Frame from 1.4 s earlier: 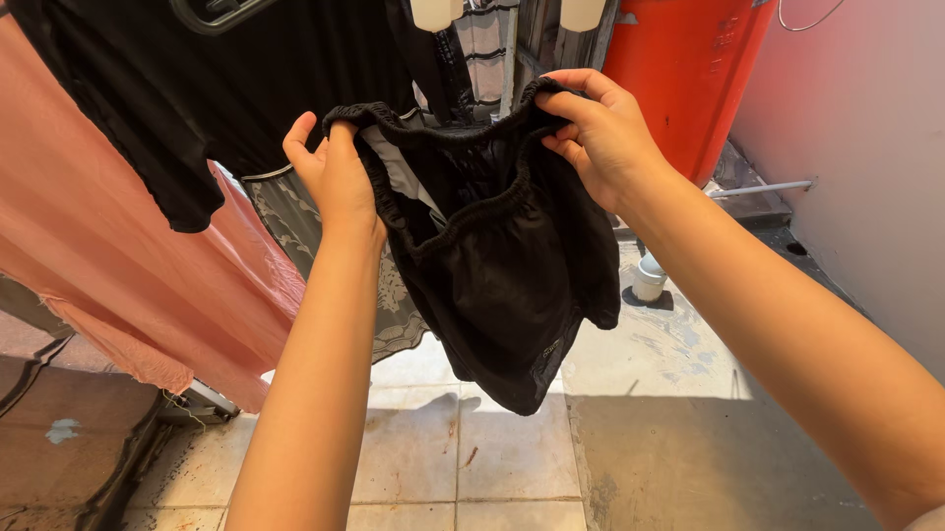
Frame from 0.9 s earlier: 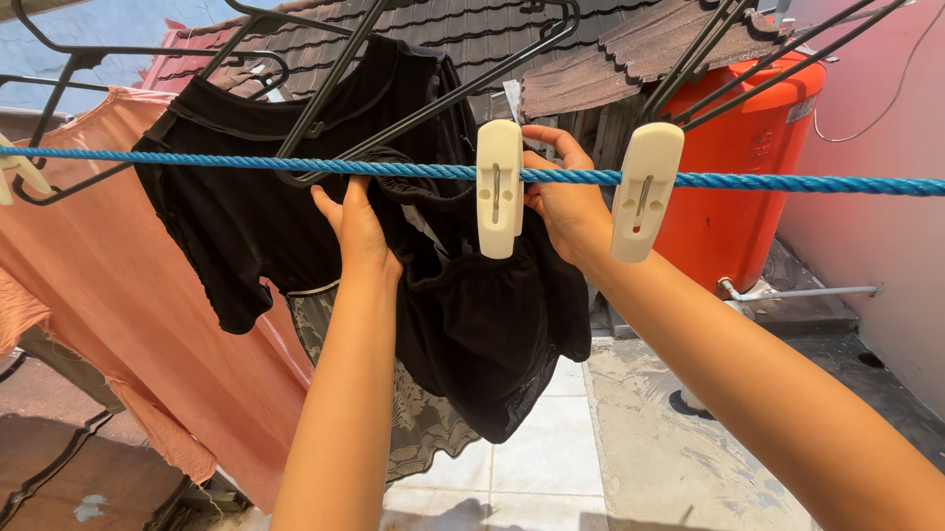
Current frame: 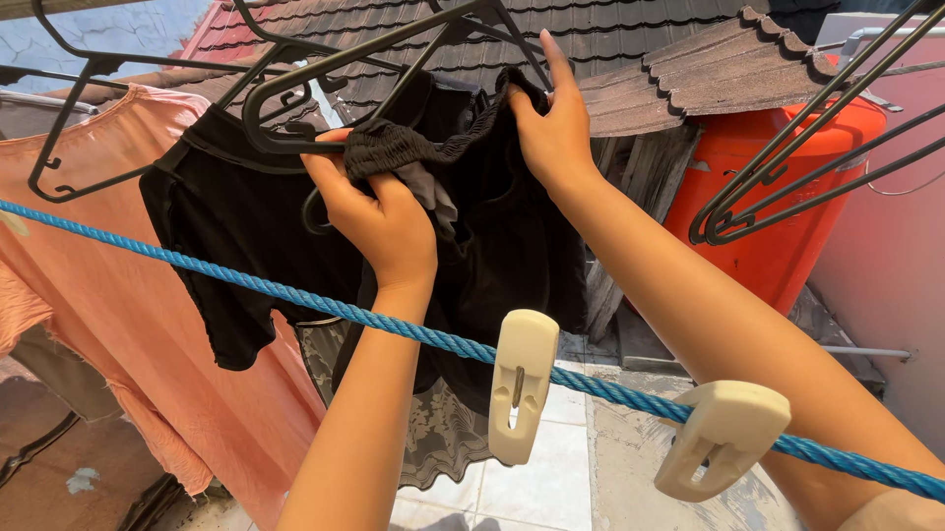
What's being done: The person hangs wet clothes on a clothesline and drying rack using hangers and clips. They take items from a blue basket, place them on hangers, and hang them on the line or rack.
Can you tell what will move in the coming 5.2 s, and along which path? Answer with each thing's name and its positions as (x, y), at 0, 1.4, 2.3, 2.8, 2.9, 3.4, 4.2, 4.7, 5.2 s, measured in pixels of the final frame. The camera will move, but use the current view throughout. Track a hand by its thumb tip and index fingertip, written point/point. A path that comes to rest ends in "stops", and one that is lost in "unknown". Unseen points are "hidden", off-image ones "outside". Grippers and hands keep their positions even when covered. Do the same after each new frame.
black shorts: (480, 243) (435, 396) outside outside outside outside outside outside outside
black plastic hanger: (436, 96) (422, 253) (489, 445) outside outside outside outside (477, 511) (463, 523)
left hand: (370, 158)/(356, 133) (304, 345)/(270, 337) outside outside outside outside outside outside outside/(425, 486)
right hand: (513, 92)/(546, 32) (478, 233)/(494, 225) (516, 478)/(518, 510) outside outside outside (495, 525)/outside (456, 509)/(489, 518) (442, 517)/(474, 494)

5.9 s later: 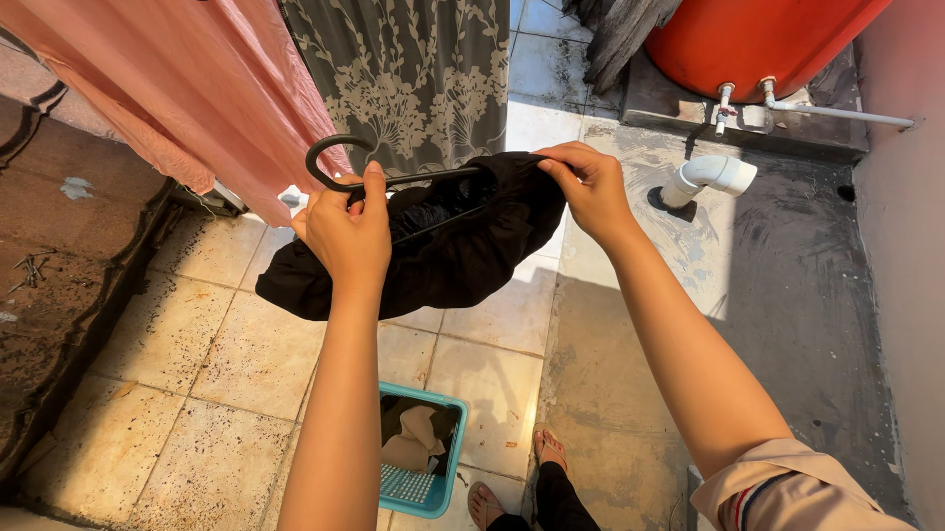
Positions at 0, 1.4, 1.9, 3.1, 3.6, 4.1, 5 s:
black shorts: (436, 243) (444, 225) (446, 200) (471, 194) (439, 195) (495, 161) outside
black plastic hanger: (399, 184) (417, 138) (464, 82) (545, 44) (516, 17) outside outside
left hand: (380, 165)/(378, 194) (440, 145)/(412, 134) (288, 138)/(301, 154) (428, 148)/(416, 149) (365, 190)/(351, 180) (467, 130)/(442, 128) outside
right hand: (543, 166)/(536, 159) (466, 128)/(453, 113) (515, 67)/(500, 47) (567, 59)/(592, 39) (491, 17)/(474, 11) outside outside

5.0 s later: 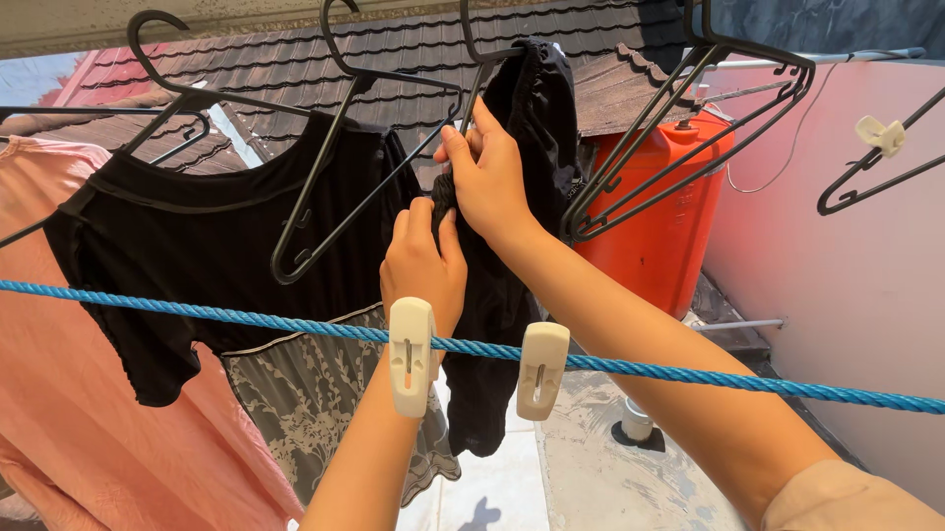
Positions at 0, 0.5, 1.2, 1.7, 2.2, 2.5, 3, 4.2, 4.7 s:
black shorts: (509, 251) (490, 281) hidden hidden hidden hidden hidden hidden hidden
left hand: (452, 214)/(436, 211) (458, 214)/(389, 183) outside outside outside outside outside unknown
right hand: (446, 133)/(449, 103) (466, 173)/(497, 112) outside outside outside outside outside unknown

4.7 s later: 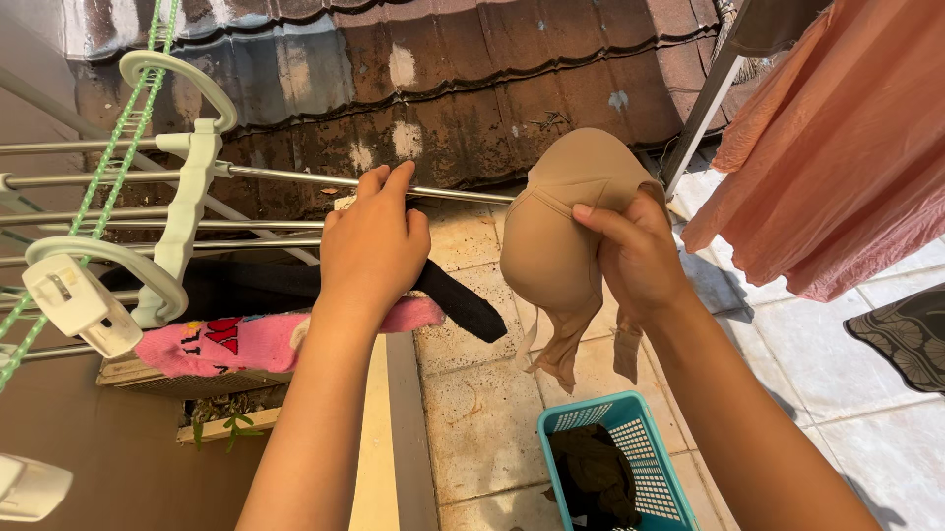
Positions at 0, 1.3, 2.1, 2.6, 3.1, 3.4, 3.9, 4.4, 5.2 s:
beige bra: (569, 221) (386, 158) (234, 205) (234, 205) (234, 205) (234, 205) (234, 205) (234, 205) hidden
white multi-bar drying hanger: (199, 199) (165, 222) (108, 241) (94, 243) (76, 240) (67, 252) (128, 242) (137, 244) hidden
left hand: (408, 216)/(405, 167) (352, 158)/(351, 134) (372, 217)/(342, 201) (172, 292)/(118, 341) (111, 271)/(88, 266) (136, 277)/(104, 265) (170, 284)/(154, 273) (228, 356)/(80, 395) (613, 505)/(608, 498)
right hand: (584, 210)/(567, 187) (458, 121)/(465, 113) (499, 162)/(502, 152) (473, 123)/(461, 131) (406, 111)/(394, 116) (375, 118)/(349, 112) (383, 90)/(364, 86) (473, 119)/(448, 121) (631, 484)/(627, 476)

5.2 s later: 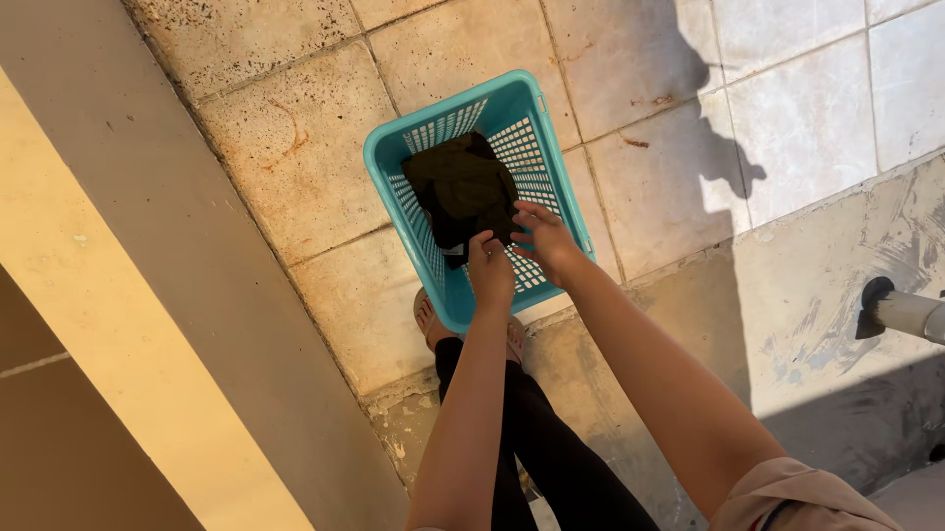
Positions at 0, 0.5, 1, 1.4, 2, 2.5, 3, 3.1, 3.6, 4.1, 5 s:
olive green garment: (465, 184) (468, 174) (596, 188) hidden hidden hidden outside outside outside outside outside
left hand: (498, 243)/(492, 233) (481, 195)/(475, 191) (676, 339)/(637, 333) unknown
right hand: (521, 216)/(517, 204) (495, 232)/(495, 216) (633, 176)/(598, 154) outside unknown

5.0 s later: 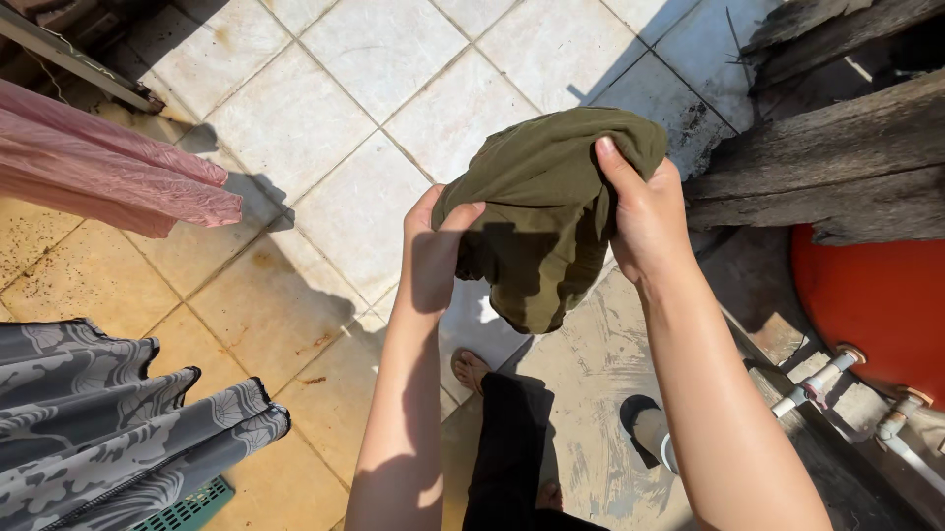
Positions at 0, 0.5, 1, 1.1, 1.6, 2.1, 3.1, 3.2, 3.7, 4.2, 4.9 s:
olive green garment: (546, 207) outside outside outside outside hidden hidden hidden hidden hidden hidden
left hand: (479, 199)/(483, 187) outside outside outside outside unknown
right hand: (599, 150)/(587, 136) outside outside outside unknown

